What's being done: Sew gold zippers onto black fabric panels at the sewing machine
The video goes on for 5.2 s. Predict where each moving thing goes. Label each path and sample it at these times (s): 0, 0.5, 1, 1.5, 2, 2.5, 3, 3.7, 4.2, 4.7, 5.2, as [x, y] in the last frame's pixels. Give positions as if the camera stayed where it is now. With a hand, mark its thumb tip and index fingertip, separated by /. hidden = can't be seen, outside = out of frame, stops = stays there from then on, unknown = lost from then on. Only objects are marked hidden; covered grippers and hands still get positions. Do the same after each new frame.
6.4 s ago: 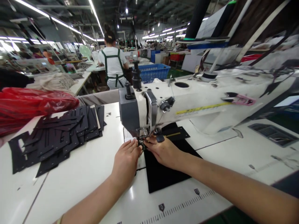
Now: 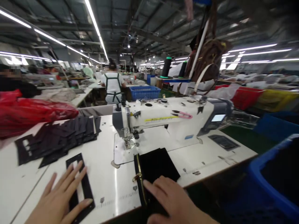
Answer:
black fabric panel with gold zipper: [155, 170] [153, 174] [161, 171] [142, 164] [142, 164] [153, 195] [149, 186] [148, 184] [148, 173] [146, 169] [146, 162]
right hand: [148, 208]/[144, 180] [165, 195]/[159, 195] [174, 189]/[158, 177] [160, 176]/[155, 175] [158, 170]/[157, 175] [134, 161]/[138, 159] [154, 152]/[156, 153] [150, 151]/[155, 152] [150, 142]/[152, 142] [153, 150]/[151, 142] [135, 179]/[133, 175]

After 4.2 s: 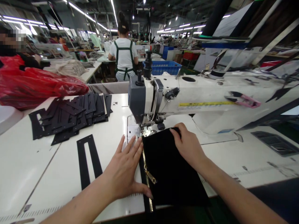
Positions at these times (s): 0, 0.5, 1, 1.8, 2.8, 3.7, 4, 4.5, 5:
black fabric panel with gold zipper: [169, 169] [166, 164] [167, 157] [167, 161] [171, 168] [170, 166] [170, 166] [171, 168] [172, 165]
black slotted zipper frame strip: [89, 161] [89, 161] [89, 161] [90, 166] [149, 177] [134, 170] [133, 169] [141, 172] [145, 173]
left hand: [153, 194]/[145, 144] [156, 189]/[146, 140] [158, 194]/[145, 140] [125, 194]/[120, 146] [132, 165]/[144, 156] [137, 160]/[144, 153] [137, 160]/[143, 154] [138, 158]/[146, 150] [140, 159]/[146, 151]
right hand: [172, 131]/[173, 131] [176, 142]/[173, 131] [153, 175]/[150, 169] [149, 153]/[142, 140] [152, 161]/[144, 147] [151, 160]/[144, 142] [152, 160]/[145, 143] [153, 162]/[144, 145] [154, 162]/[143, 147]

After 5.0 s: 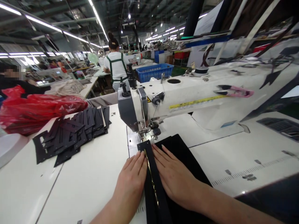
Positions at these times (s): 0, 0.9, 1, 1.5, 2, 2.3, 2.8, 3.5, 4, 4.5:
black fabric panel with gold zipper: [177, 171] [169, 157] [169, 159] [172, 155] [172, 155] [175, 159] [171, 157] [171, 156] [171, 159] [171, 158]
black slotted zipper frame strip: [152, 184] [152, 167] [150, 168] [140, 163] [145, 166] [151, 169] [151, 168] [153, 168] [153, 168] [152, 165]
left hand: [143, 170]/[149, 160] [142, 152]/[146, 145] [143, 153]/[147, 145] unknown
right hand: [158, 170]/[144, 156] [152, 152]/[144, 139] [150, 152]/[142, 139] [152, 152]/[146, 136] [154, 151]/[149, 135] [152, 153]/[147, 139] [156, 157]/[146, 144] [157, 156]/[146, 144] [155, 155]/[146, 142] [153, 154]/[144, 141]

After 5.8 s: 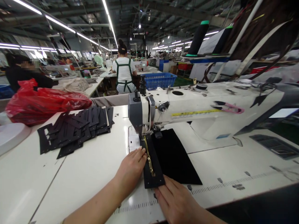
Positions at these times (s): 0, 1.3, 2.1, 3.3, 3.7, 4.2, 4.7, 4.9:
black fabric panel with gold zipper: [170, 159] [167, 143] [166, 144] [166, 145] [167, 140] [168, 136] stops
black slotted zipper frame strip: [150, 161] [145, 145] [148, 147] [148, 146] [147, 141] stops
left hand: [143, 161]/[148, 156] [141, 157]/[146, 148] [143, 156]/[148, 150] [144, 161]/[150, 159] [144, 154]/[148, 153] [142, 146]/[146, 146] stops
right hand: [163, 195]/[152, 189] [151, 152]/[149, 145] [153, 142]/[151, 144] [154, 167]/[147, 164] [153, 158]/[148, 159] [152, 148]/[148, 152] [153, 147]/[148, 148] [152, 145]/[148, 146]

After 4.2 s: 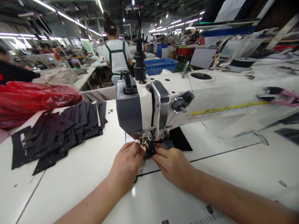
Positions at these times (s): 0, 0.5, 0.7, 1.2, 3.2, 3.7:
black fabric panel with gold zipper: [176, 138] [177, 137] [177, 136] [176, 136] [175, 170] [176, 159]
black slotted zipper frame strip: [149, 147] [148, 144] [148, 145] [146, 145] [173, 152] [167, 143]
left hand: [143, 154]/[148, 152] [140, 158]/[147, 153] [141, 155]/[147, 151] [140, 154]/[144, 150] [170, 219]/[176, 209] [195, 195]/[202, 177]
right hand: [156, 157]/[151, 160] [158, 155]/[150, 154] [156, 153]/[150, 152] [155, 151]/[150, 145] unknown

